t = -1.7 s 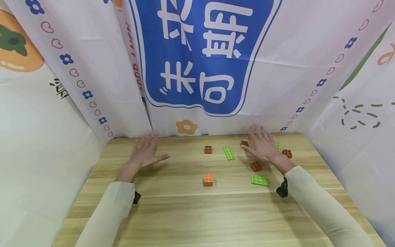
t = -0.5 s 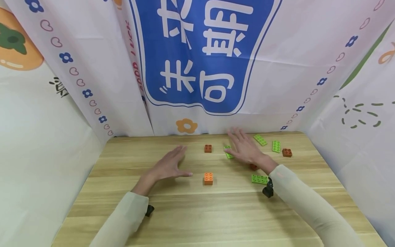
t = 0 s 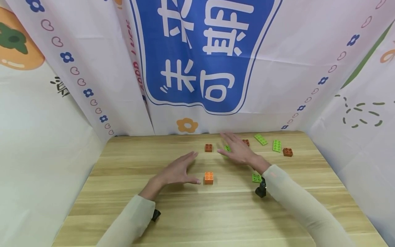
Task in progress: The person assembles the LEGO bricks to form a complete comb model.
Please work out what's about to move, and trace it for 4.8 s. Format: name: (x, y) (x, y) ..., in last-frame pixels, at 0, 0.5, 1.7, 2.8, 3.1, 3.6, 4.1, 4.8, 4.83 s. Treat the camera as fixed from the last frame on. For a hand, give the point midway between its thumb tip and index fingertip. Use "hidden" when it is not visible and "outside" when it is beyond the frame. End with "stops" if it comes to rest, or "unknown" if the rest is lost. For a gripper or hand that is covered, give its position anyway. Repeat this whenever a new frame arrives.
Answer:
brown square LEGO brick: (209, 148) (209, 148) (209, 148) (209, 148) (210, 149) (214, 153) (215, 157) (214, 166) (214, 167)
left hand: (194, 167) (199, 172) (205, 175) (205, 179) stops
right hand: (214, 141) (207, 144) (203, 147) (203, 148) (204, 149) (207, 153) (209, 157) (208, 167) (208, 168)

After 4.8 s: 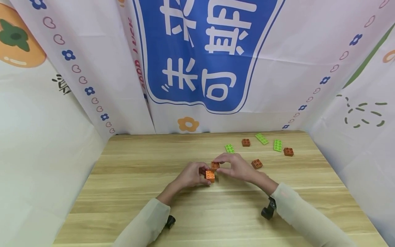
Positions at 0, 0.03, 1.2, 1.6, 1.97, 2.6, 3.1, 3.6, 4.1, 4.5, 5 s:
brown square LEGO brick: (215, 165) (215, 166) (211, 172) stops
right hand: (209, 167) (209, 167) (206, 173) (205, 172) (204, 173) (205, 173) (205, 172) (210, 169) (221, 166) (232, 168) (245, 171)

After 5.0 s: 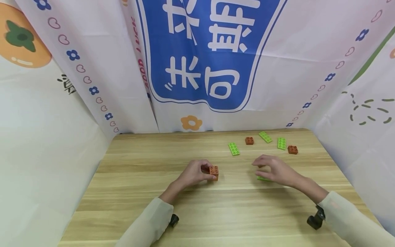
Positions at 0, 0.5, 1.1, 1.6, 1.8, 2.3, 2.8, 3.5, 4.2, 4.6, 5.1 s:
lime green LEGO plate: (264, 177) (264, 177) (264, 177) (265, 176) (264, 176) (262, 173) (255, 169) (239, 166) (227, 167) (223, 168) (220, 168)
right hand: (248, 169) (255, 173) (256, 175) (255, 176) (255, 176) (253, 174) (246, 171) (231, 168) (220, 169) (216, 169) (211, 170)

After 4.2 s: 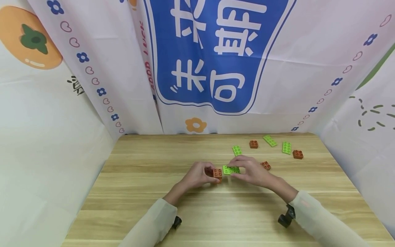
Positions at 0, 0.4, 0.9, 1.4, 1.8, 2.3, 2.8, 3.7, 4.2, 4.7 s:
lime green LEGO plate: (231, 169) (227, 170) (224, 171) stops
right hand: (224, 171) (219, 172) (215, 172) (213, 172) (212, 172) (212, 172) (213, 172) (214, 171) (221, 170) (233, 166)

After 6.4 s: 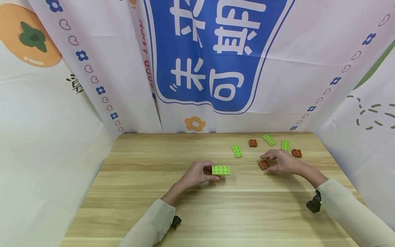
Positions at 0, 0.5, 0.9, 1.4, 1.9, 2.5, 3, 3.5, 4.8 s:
brown square LEGO brick: (264, 165) (264, 165) (264, 165) (264, 166) (261, 166) (256, 165) (249, 162) (242, 164) (222, 165)
right hand: (257, 164) (257, 165) (257, 165) (258, 166) (256, 165) (250, 165) (243, 163) (235, 164) (215, 166)

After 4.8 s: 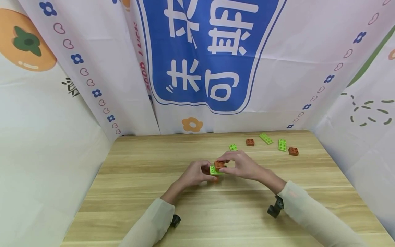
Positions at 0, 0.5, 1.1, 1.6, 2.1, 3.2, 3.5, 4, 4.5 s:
right hand: (213, 166) (210, 167) (208, 167) (208, 168) (207, 168) (208, 167) (208, 167) (213, 161) (222, 156)

